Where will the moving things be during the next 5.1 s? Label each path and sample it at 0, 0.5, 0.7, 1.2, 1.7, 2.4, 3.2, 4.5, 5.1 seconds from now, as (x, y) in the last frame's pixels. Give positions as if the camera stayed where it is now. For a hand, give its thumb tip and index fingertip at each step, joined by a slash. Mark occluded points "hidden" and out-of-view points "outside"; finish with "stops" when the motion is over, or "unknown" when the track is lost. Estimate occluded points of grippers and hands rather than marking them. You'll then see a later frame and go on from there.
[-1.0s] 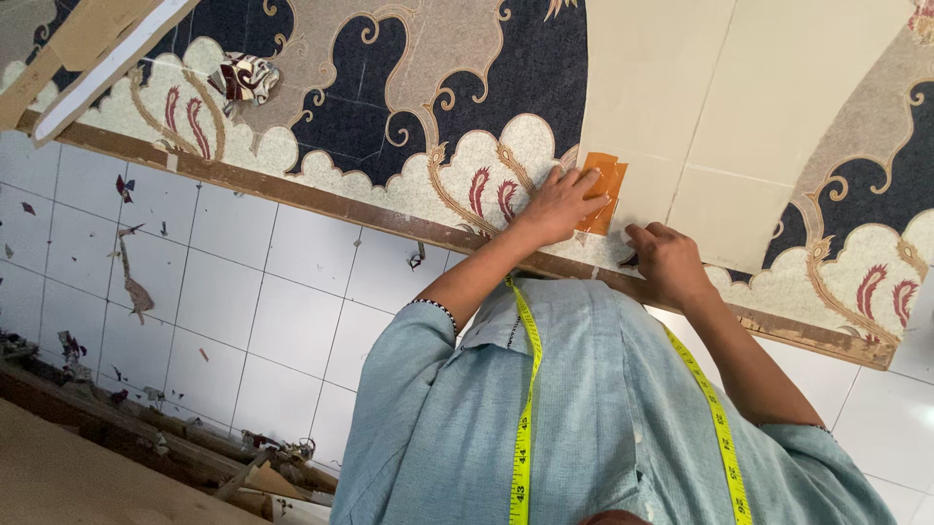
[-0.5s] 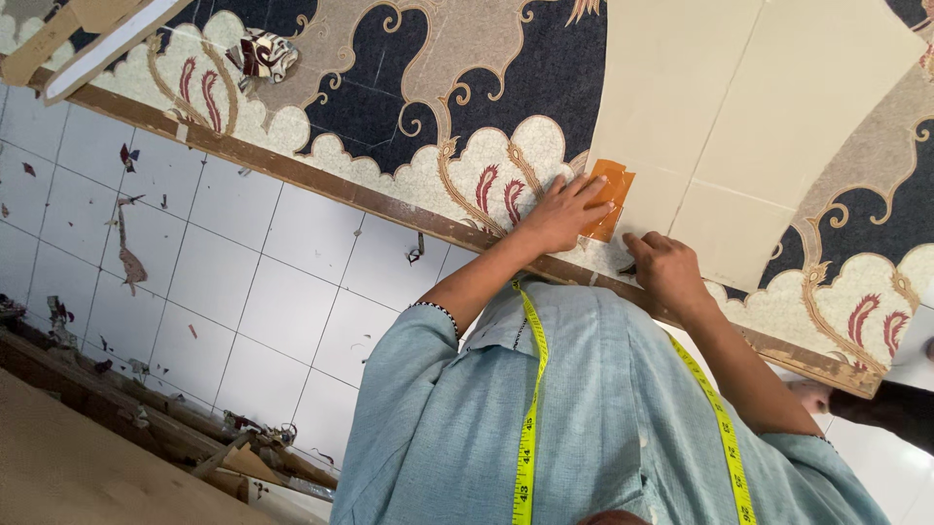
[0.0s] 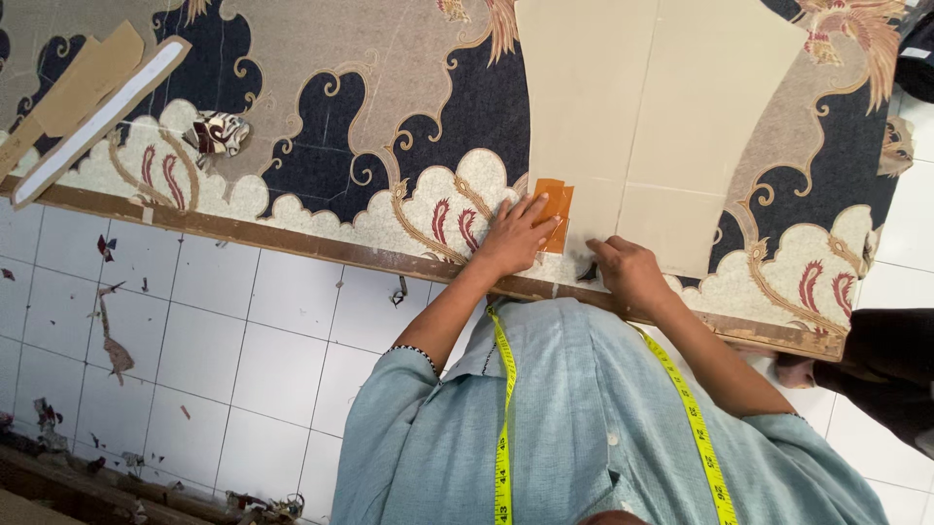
white tailor's chalk: (588, 246) (671, 264) (675, 273) (675, 281) (686, 278) (715, 283) (714, 287) (713, 294) (712, 295)
left hand: (543, 240)/(558, 218) (542, 246)/(558, 223) (543, 246)/(558, 223) (539, 246)/(549, 216) (427, 230)/(412, 204) (430, 233)/(413, 208) (429, 237)/(413, 211) stops
right hand: (602, 261)/(591, 244) (672, 275)/(677, 267) (674, 283)/(681, 273) (676, 294)/(685, 285) (680, 277)/(694, 280) (710, 284)/(716, 288) (713, 286)/(717, 293) (709, 294)/(715, 303) (706, 297)/(712, 306)

